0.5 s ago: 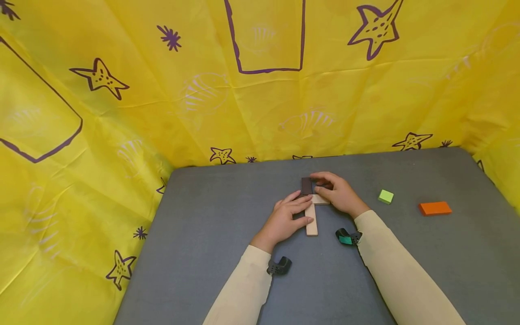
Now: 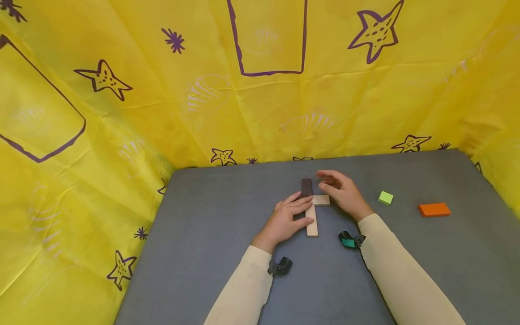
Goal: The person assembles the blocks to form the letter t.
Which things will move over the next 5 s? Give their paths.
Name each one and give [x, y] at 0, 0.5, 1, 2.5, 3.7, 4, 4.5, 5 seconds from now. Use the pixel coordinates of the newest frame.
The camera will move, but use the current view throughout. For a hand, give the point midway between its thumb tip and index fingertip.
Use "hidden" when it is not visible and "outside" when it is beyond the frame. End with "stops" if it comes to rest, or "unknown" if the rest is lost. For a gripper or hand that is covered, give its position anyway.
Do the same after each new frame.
right hand: [317, 179] [325, 172] [344, 165] [410, 177] [386, 194] [385, 198] stops

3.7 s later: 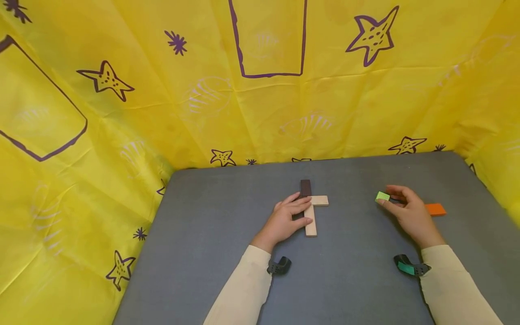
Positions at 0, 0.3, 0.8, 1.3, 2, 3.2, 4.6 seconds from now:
small green square block: [383, 197] [381, 199] [381, 199] [379, 199] [369, 202] [341, 219] [326, 240]
right hand: [383, 194] [382, 198] [380, 200] [379, 201] [370, 204] [340, 221] [325, 244]

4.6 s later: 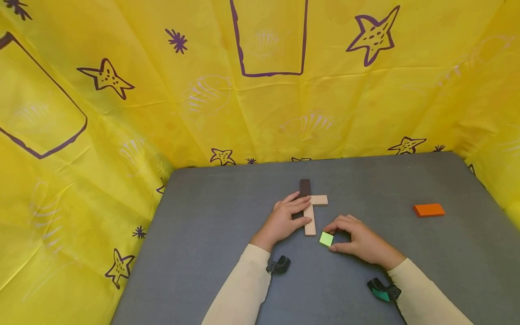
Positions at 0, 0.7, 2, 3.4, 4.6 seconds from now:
small green square block: [326, 239] [323, 242] [316, 243] stops

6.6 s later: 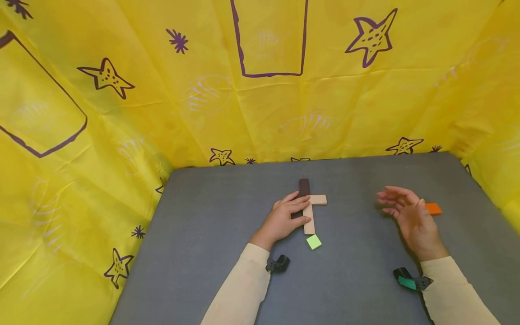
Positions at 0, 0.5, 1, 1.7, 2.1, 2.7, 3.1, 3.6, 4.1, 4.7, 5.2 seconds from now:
orange rectangular block: [433, 209] [433, 209] [433, 209] [422, 209] [422, 208] [419, 208] [416, 209] [402, 209] [383, 214] [363, 223] [353, 229]
right hand: [402, 194] [430, 189] [441, 191] [426, 198] [419, 205] [415, 207] [411, 208] [398, 209] [377, 214] [355, 225] [347, 232]

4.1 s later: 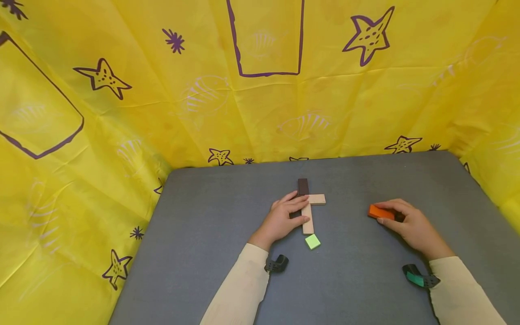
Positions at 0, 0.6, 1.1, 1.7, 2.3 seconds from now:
orange rectangular block: [381, 213] [361, 222] [351, 229] [337, 242] [335, 244]
right hand: [376, 213] [354, 224] [345, 232] [329, 246] [327, 249]

